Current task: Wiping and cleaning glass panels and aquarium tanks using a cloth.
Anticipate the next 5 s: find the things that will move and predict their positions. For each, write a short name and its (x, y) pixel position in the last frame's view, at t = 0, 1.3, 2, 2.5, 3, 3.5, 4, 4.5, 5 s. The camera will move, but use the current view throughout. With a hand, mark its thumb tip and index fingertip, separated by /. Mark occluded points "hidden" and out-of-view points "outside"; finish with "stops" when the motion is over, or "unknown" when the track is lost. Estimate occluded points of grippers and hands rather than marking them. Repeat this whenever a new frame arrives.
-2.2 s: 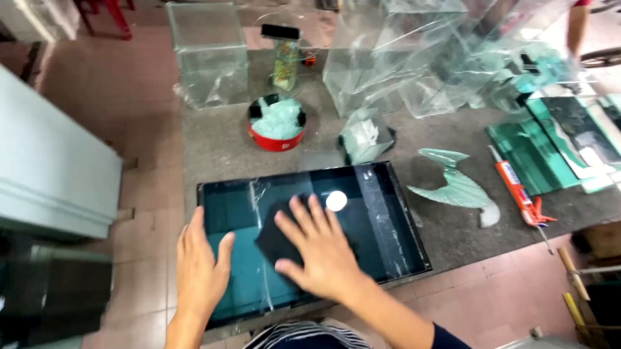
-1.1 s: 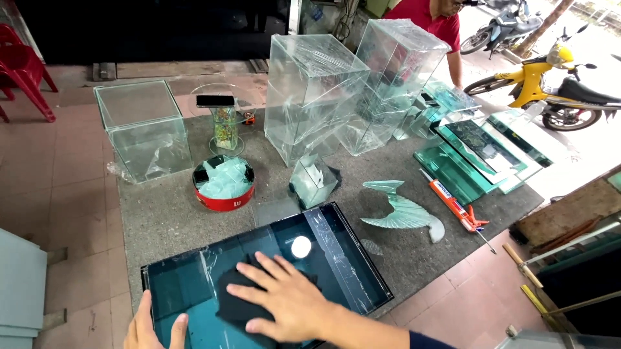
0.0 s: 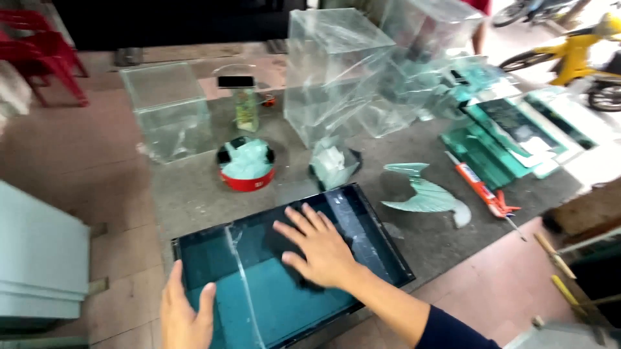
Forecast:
black cloth: (303, 254) (322, 262) (346, 188) (364, 217) (343, 176) (379, 229) (389, 243) (344, 182) (366, 210)
left hand: (208, 282)/(176, 265) (221, 304)/(174, 280) (222, 290)/(171, 277) (211, 280)/(161, 271) (224, 244)/(209, 216) (226, 241)/(217, 223) stops
right hand: (282, 254)/(275, 223) (318, 282)/(306, 248) (345, 179)/(351, 172) (362, 208)/(371, 199) (346, 168)/(354, 169) (380, 221)/(380, 222) (386, 235)/(399, 233) (347, 173)/(355, 174) (365, 201)/(369, 198)

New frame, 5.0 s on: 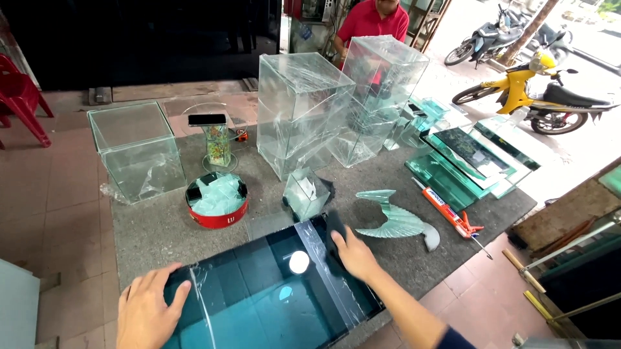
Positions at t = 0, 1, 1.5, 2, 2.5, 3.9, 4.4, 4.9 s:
black cloth: (336, 240) (316, 208) (361, 274) (317, 207) (335, 231) (263, 303) (286, 288) (246, 315)
left hand: (187, 281)/(181, 265) (184, 277)/(181, 265) (188, 276)/(182, 266) (177, 277)/(179, 268) (176, 275)/(177, 268) (172, 278)/(177, 270) stops
right hand: (334, 231)/(339, 227) (319, 203)/(325, 203) (359, 267)/(372, 263) (319, 206)/(329, 203) (330, 225)/(343, 218) (250, 327)/(262, 275) (281, 277)/(270, 244) (234, 345)/(220, 300)

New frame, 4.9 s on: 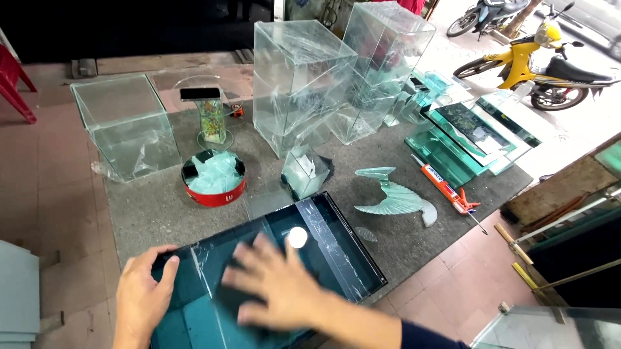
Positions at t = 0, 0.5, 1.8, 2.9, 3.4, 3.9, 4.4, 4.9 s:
black cloth: (250, 291) (266, 274) (342, 241) (363, 245) (350, 227) (334, 208) (324, 185) (329, 196)
glass aquarium tank with black rim: (267, 274) (267, 274) (267, 274) (267, 274) (267, 274) (244, 203) (266, 216) (265, 213)
right hand: (240, 319)/(224, 277) (249, 293)/(237, 261) (329, 234)/(339, 210) (354, 268)/(359, 247) unknown

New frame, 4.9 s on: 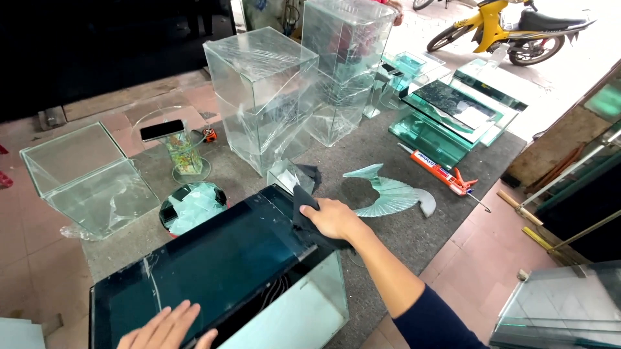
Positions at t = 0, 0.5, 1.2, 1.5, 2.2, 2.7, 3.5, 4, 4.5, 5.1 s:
black cloth: (310, 220) (317, 230) (293, 196) (294, 176) (304, 236) (286, 282) (349, 280) hidden hidden (368, 290)
glass aquarium tank with black rim: (223, 281) (221, 284) (223, 282) (229, 293) (225, 305) (226, 301) (229, 292) (251, 302) (258, 330) (257, 344)
left hand: (219, 326)/(199, 302) outside/(223, 338) (192, 288)/(174, 274) (189, 277)/(173, 270) (173, 277)/(170, 284) (169, 279)/(171, 291) (224, 333)/(195, 306) unknown
right hand: (303, 206)/(306, 208) (309, 213)/(317, 216) (283, 185)/(302, 188) (297, 166)/(304, 150) (295, 251)/(299, 231) (279, 285)/(284, 261) (344, 254)/(347, 250) (303, 229)/(304, 222) (328, 255)/(322, 254) (367, 282)/(389, 250)

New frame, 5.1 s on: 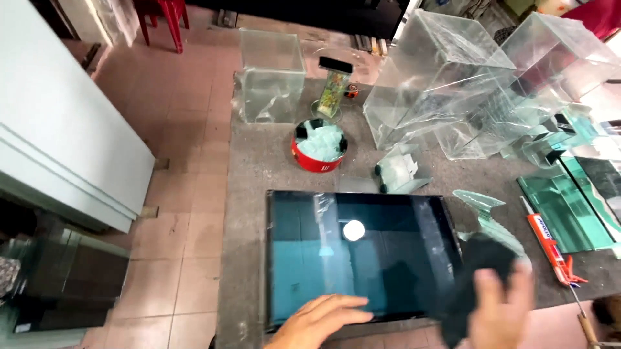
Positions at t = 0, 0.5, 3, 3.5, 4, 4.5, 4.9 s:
black cloth: (475, 281) (185, 289) hidden hidden (206, 274) (261, 208) (271, 205)
left hand: outside/(375, 315) (193, 308)/(186, 262) unknown
right hand: (484, 273)/(518, 263) (174, 330)/(189, 291) (293, 265)/(296, 254) (293, 264)/(299, 251) (294, 267)/(298, 254) (292, 264)/(297, 256) (301, 272)/(327, 254)

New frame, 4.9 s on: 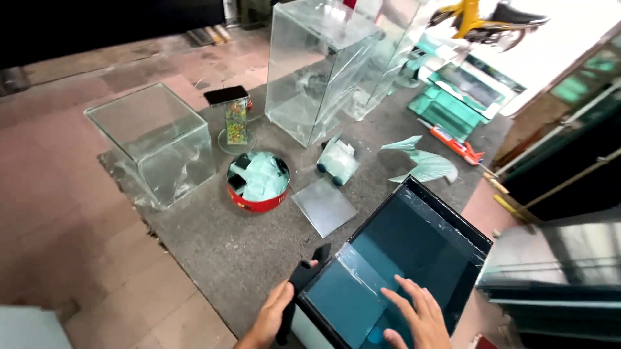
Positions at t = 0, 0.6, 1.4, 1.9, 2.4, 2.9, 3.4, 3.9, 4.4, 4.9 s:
black cloth: (301, 286) (317, 275) (400, 186) (349, 237) (366, 219) (312, 258) (303, 248) (298, 277) (387, 192) (304, 277)
left hand: (293, 282)/(312, 268) (303, 272)/(322, 264) (394, 184)/(403, 178) (342, 241)/(342, 240) (364, 216)/(365, 220) (312, 274)/(313, 268) (309, 253)/(294, 241) (288, 290)/(282, 273) (383, 198)/(387, 189) (298, 279)/(292, 290)
right hand: (382, 326)/(383, 289) (366, 317)/(378, 279) (357, 315)/(378, 281) (374, 299)/(376, 284) unknown

